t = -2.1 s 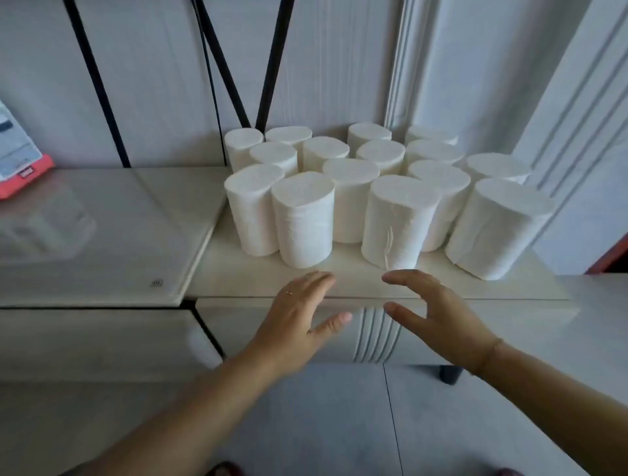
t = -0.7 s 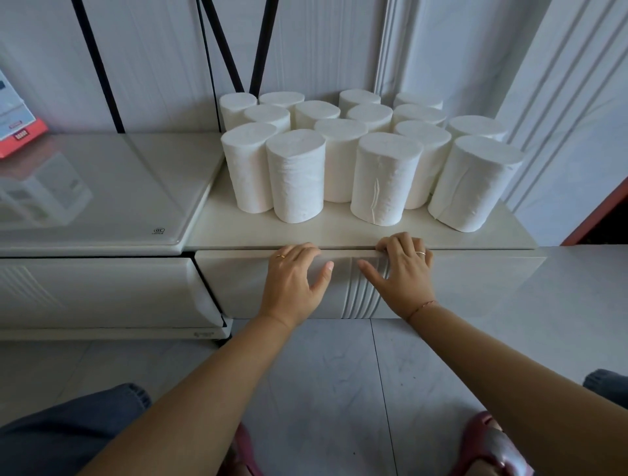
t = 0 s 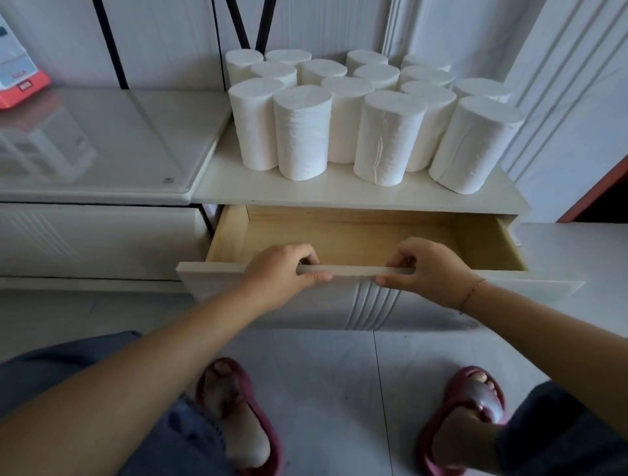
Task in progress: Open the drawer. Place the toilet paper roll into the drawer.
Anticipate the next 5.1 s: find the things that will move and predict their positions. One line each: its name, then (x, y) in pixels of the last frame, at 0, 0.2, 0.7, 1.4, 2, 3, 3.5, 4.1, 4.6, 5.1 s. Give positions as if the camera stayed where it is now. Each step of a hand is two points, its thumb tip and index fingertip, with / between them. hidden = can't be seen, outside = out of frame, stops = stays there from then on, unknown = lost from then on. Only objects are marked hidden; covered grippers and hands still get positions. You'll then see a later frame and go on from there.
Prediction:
wooden drawer with white front: (371, 267) (371, 284) (369, 312) (362, 315) stops
white toilet paper roll: (388, 139) (388, 139) (388, 139) (388, 139) (343, 164) (252, 249) (249, 238) stops
white toilet paper roll: (302, 133) (302, 133) (302, 133) (302, 133) (302, 133) (302, 133) (302, 133) (284, 136) (272, 142) (324, 256)
left hand: (334, 271)/(317, 266) (332, 313)/(309, 302) (331, 372)/(310, 351) (257, 243)/(241, 212) (253, 239)/(232, 209) (249, 236)/(244, 212) stops
right hand: (372, 280)/(388, 270) (380, 319)/(395, 306) (391, 375)/(406, 356) (378, 144)/(421, 100) (332, 161)/(366, 112) (252, 243)/(267, 255) (289, 133)/(333, 100) (264, 133)/(304, 100) (265, 144)/(278, 106) (327, 279)/(331, 234)

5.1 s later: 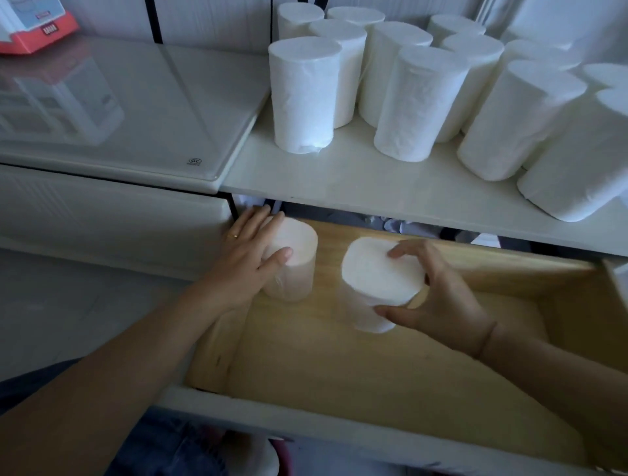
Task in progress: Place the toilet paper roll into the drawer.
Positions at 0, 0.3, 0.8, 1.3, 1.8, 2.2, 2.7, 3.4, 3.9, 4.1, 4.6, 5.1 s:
white toilet paper roll: (378, 284) (366, 294) (295, 307) (278, 304) stops
white toilet paper roll: (419, 104) (419, 104) (419, 104) (419, 104) (418, 103) (394, 112) (384, 285) (357, 366) (260, 361) (250, 358) (254, 364) (254, 364)
white toilet paper roll: (304, 95) (304, 95) (304, 95) (304, 95) (304, 95) (304, 95) (304, 95) (304, 95) (304, 95) (304, 95) (304, 95) (287, 101)
right hand: (376, 311)/(390, 257) (371, 320)/(386, 243) (301, 299)/(309, 283) (299, 261)/(322, 273) (397, 111)/(446, 91) (371, 122)/(409, 98) (384, 325)/(377, 261) (375, 364)/(356, 342) (263, 365)/(271, 358) (256, 359)/(266, 360) (298, 102)/(345, 69) (274, 108)/(309, 74)

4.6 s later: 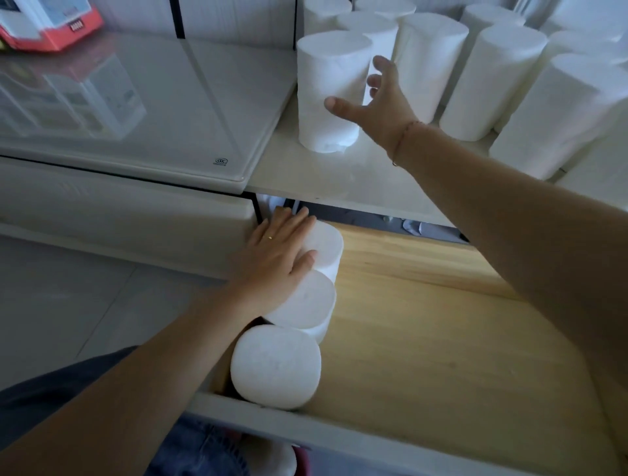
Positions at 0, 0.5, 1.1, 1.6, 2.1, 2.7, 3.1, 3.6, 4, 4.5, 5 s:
white toilet paper roll: (332, 92) (314, 99) (407, 282) (402, 295) (387, 278) (423, 278) stops
white toilet paper roll: (603, 167) (603, 167) (603, 167) (603, 167) (603, 167) (603, 167) (581, 191) (441, 302) (428, 327) (367, 324) (378, 328)
left hand: (313, 247)/(312, 211) (313, 244)/(313, 207) (323, 250)/(320, 213) (341, 265)/(335, 219) (378, 268)/(374, 223) (382, 269)/(379, 223) (383, 269)/(380, 222) (382, 270)/(380, 223) (381, 267)/(380, 223) (382, 269)/(381, 225) (397, 278)/(396, 228)
right hand: (326, 100)/(374, 64) (302, 106)/(336, 70) (402, 318)/(403, 243) (411, 290)/(407, 284) (379, 258)/(374, 274) outside (573, 207)/(606, 173) (455, 342)/(449, 274) (452, 321)/(430, 314) (376, 316)/(368, 321) (547, 132)/(621, 109)

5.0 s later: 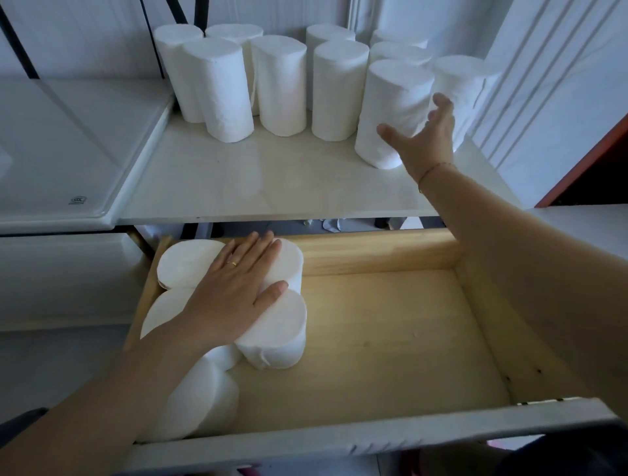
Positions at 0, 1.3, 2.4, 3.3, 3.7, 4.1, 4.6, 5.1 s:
white toilet paper roll: (391, 114) (371, 282) (264, 381) (258, 384) stops
white toilet paper roll: (463, 90) (463, 90) (463, 90) (446, 104) (423, 115) (408, 242) (386, 290) (358, 286)
left hand: (280, 276)/(275, 230) (281, 278)/(277, 232) (281, 277)/(277, 234) (332, 243)/(318, 203) (333, 242)/(320, 202) (322, 279)/(313, 230) (320, 281)/(310, 236) (317, 280)/(302, 231)
right hand: (379, 125)/(429, 99) (377, 281)/(366, 261) (254, 385)/(260, 375) (437, 111)/(472, 95) (406, 126)/(426, 95) (410, 283)/(387, 227) (400, 332)/(383, 270) (364, 268)/(362, 282)

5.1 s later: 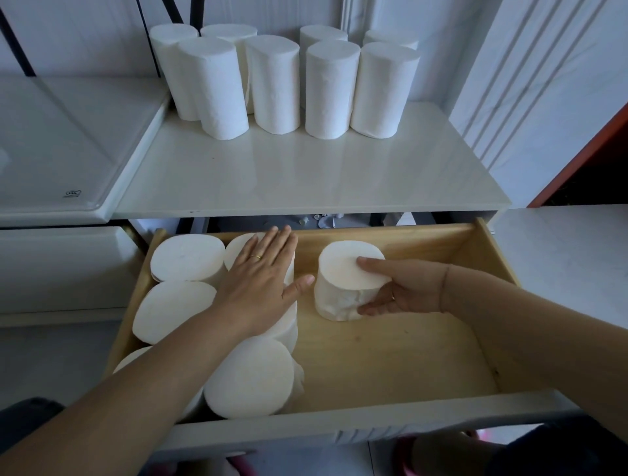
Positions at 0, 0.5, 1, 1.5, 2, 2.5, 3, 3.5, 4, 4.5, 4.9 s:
white toilet paper roll: (349, 280) (329, 260) stops
white toilet paper roll: (384, 90) (384, 90) (384, 90) (387, 97) (437, 192) (406, 284) (378, 324) (331, 317) (336, 311) stops
white toilet paper roll: (330, 90) (330, 90) (330, 90) (330, 90) (330, 90) (330, 90) (330, 90) (330, 90) (330, 90) (331, 88) (317, 98)
left hand: (308, 272)/(294, 226) (310, 252)/(300, 206) (344, 197)/(333, 161) (342, 209)/(333, 170) (324, 279)/(317, 228) (321, 283)/(316, 233) (321, 281)/(315, 233) (319, 278)/(314, 233) (314, 233)/(303, 189) (312, 186)/(303, 157) (313, 188)/(303, 160)
right hand: (355, 262)/(353, 277) (342, 227)/(360, 251) (379, 98)/(421, 78) (371, 105)/(403, 90) (426, 228)/(425, 169) (411, 317)/(408, 257) (393, 312)/(376, 308) (337, 304)/(335, 315) (362, 147)/(379, 172) (326, 99)/(359, 81) (308, 106)/(324, 82)

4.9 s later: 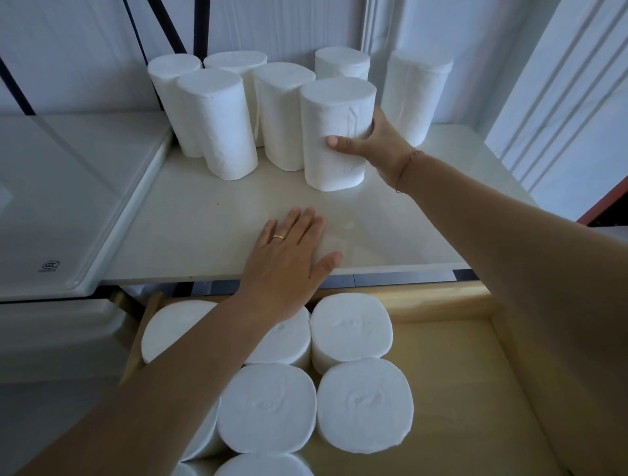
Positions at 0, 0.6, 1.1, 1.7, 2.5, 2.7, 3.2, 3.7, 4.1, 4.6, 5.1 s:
white toilet paper roll: (337, 134) (421, 227) (480, 348) (482, 391) outside outside outside stops
white toilet paper roll: (283, 116) (283, 116) (283, 116) (283, 116) (283, 116) (283, 116) (283, 116) (286, 117) (298, 141) (462, 295) (454, 342)
left hand: (335, 250)/(321, 208) (355, 339)/(339, 272) (384, 374)/(366, 299) (383, 383)/(371, 306) (378, 378)/(368, 305) (376, 373)/(366, 304) (292, 270)/(276, 214) (280, 230)/(270, 194) (280, 232)/(268, 198) (363, 342)/(348, 269) (388, 376)/(375, 299)
right hand: (326, 145)/(343, 112) (415, 244)/(417, 190) (483, 375)/(464, 299) (501, 383)/(458, 351) outside/(374, 467) outside/(369, 473) (332, 210)/(344, 202) (269, 116)/(307, 97) (286, 148)/(317, 125) (478, 338)/(446, 256) (470, 380)/(459, 305)

